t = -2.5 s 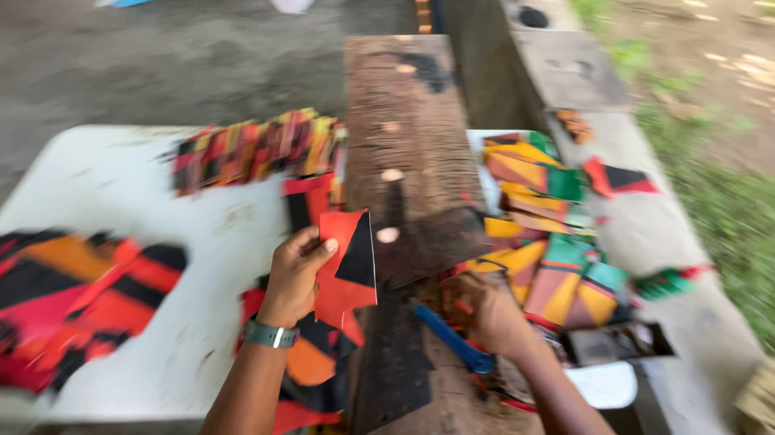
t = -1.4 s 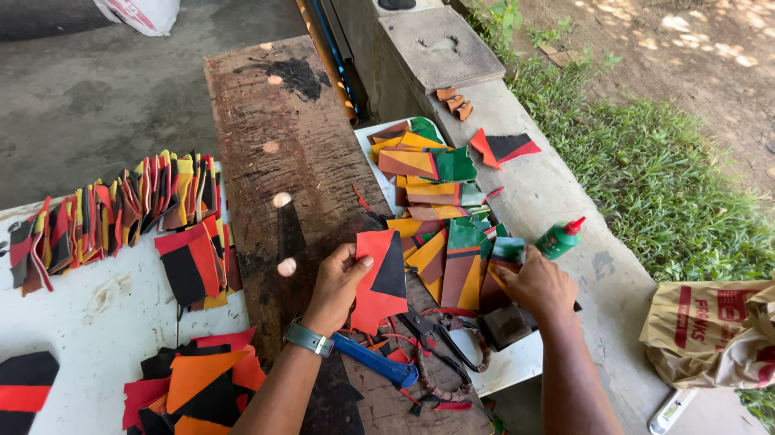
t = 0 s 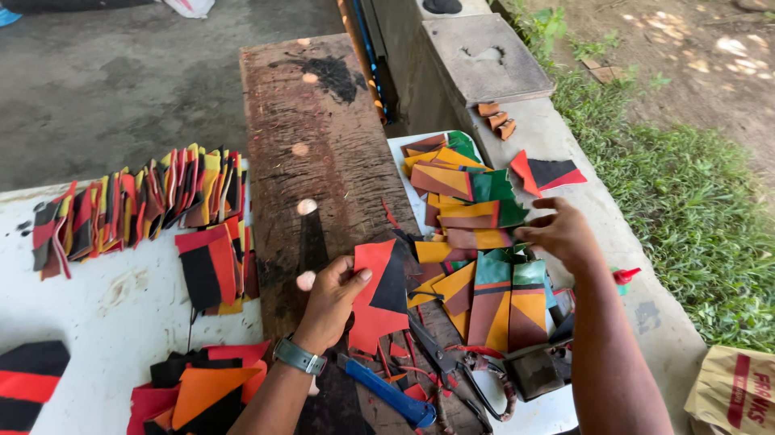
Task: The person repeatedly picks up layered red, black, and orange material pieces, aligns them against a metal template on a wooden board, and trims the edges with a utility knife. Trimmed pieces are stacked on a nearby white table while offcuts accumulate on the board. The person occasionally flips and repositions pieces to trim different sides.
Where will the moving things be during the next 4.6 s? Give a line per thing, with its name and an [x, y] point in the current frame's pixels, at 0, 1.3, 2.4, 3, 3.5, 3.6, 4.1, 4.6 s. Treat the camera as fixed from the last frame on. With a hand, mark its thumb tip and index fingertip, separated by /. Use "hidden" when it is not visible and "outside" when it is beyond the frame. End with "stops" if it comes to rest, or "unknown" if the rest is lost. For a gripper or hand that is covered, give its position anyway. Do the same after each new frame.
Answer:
red and black triangle-patterned piece: [379, 291] [369, 320] [357, 324] [220, 255] [207, 257] stops
green, yellow and brown striped piece: [482, 239] [429, 306] hidden hidden hidden hidden hidden hidden
blue utility knife: [387, 391] [387, 391] [387, 391] [361, 364] [378, 358] [391, 346] [404, 339] [467, 291]
red and black striped piece: [27, 384] [27, 384] [27, 384] [27, 384] [27, 384] [27, 384] [31, 368] [39, 364]
left hand: [368, 272]/[372, 267] [361, 293]/[361, 291] [346, 313]/[324, 293] [224, 248]/[210, 245] [179, 305]/[165, 299] [129, 361]/[117, 357] [17, 406]/outside [33, 398]/outside
right hand: [520, 231]/[531, 207] [449, 270]/[455, 243] [377, 296]/[368, 281] [359, 325]/[353, 307] [374, 355]/[374, 334] [397, 355]/[397, 326] [427, 348]/[420, 317] [466, 311]/[471, 285]

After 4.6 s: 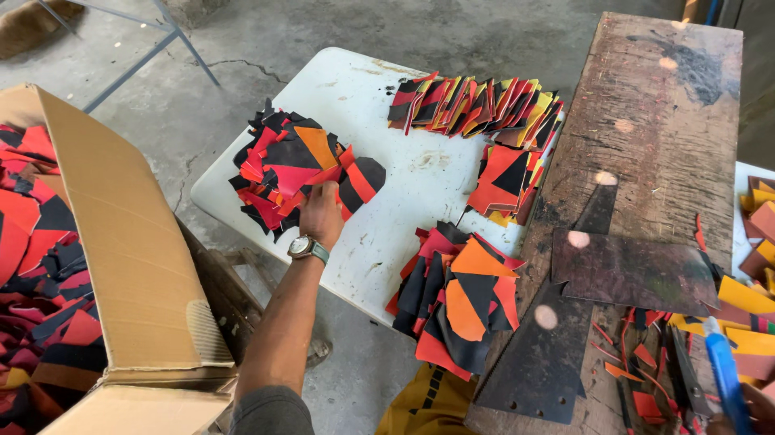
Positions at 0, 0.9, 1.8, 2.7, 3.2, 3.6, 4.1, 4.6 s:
blue utility knife: [724, 375] outside outside stops
red and black striped piece: [357, 185] [492, 268] [571, 314] [538, 312] [575, 330] [565, 331] [525, 272] [514, 258]
dark rectangular metal template: [632, 273] [632, 273] [632, 273] [632, 273] [632, 273] [632, 273] [634, 273] [608, 261]
left hand: [343, 203]/[333, 183] [463, 231]/[476, 213] [533, 285]/[540, 282] [518, 277]/[516, 278] [535, 321]/[535, 307] [544, 296]/[544, 292] [499, 250]/[503, 261] [487, 229]/[491, 237]
right hand: [695, 391]/[720, 374] [744, 409]/[767, 396] [583, 360]/[582, 339] [557, 359]/[560, 335] [640, 354]/[640, 333] [597, 385]/[595, 352] [601, 327]/[631, 274] [603, 303]/[616, 214]

